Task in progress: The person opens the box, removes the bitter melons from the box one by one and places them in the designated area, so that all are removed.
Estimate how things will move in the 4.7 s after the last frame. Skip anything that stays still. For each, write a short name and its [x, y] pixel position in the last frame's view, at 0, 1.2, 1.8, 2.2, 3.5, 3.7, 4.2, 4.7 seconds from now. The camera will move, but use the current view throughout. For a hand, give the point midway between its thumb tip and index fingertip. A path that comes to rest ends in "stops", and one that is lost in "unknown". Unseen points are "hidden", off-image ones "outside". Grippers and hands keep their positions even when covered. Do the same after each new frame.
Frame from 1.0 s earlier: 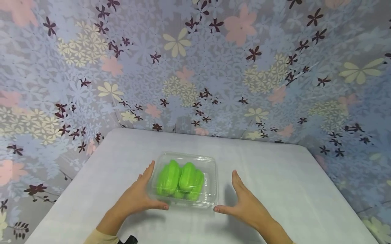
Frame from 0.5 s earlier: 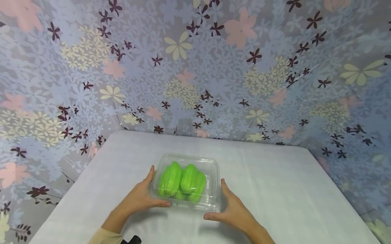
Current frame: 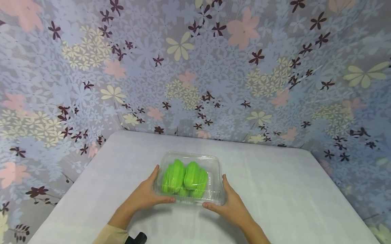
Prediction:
right hand: [220, 187] [217, 183] [217, 183] [218, 182] [217, 188] [217, 186] [215, 175] [215, 168]

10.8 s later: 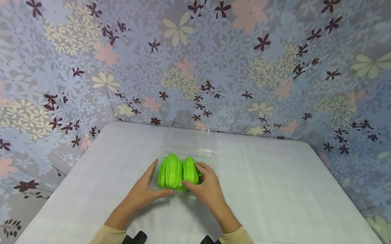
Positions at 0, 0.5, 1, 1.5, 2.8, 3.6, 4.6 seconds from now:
green bitter melon: [190, 171] [190, 171] [191, 171] [193, 169] [198, 163] [204, 159] [217, 154]
right hand: [194, 171] [194, 170] [195, 169] [197, 168] [202, 163] [209, 159] [222, 155]

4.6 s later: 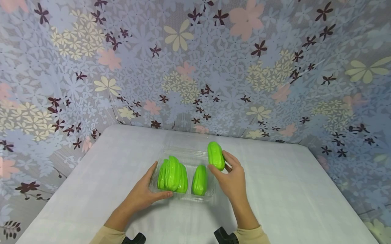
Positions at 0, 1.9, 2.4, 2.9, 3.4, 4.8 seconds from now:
green bitter melon: [216, 156] [247, 155] [256, 156] [264, 158] [269, 161] [271, 175]
right hand: [221, 157] [252, 153] [262, 155] [270, 157] [275, 160] [277, 173]

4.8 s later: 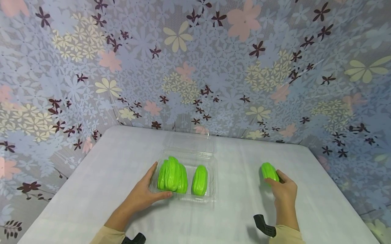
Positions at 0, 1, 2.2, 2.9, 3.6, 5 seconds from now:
right hand: [277, 174] [280, 172] [266, 157] [251, 155] [237, 156] [212, 162]

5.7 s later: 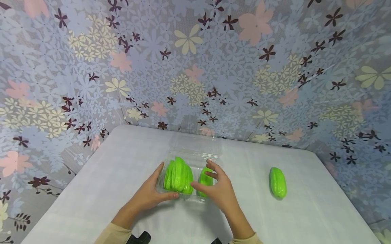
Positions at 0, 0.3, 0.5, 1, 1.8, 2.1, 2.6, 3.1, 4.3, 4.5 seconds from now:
right hand: [204, 169] [202, 170] [199, 171] [192, 175] [186, 177] [185, 177] [183, 176] stops

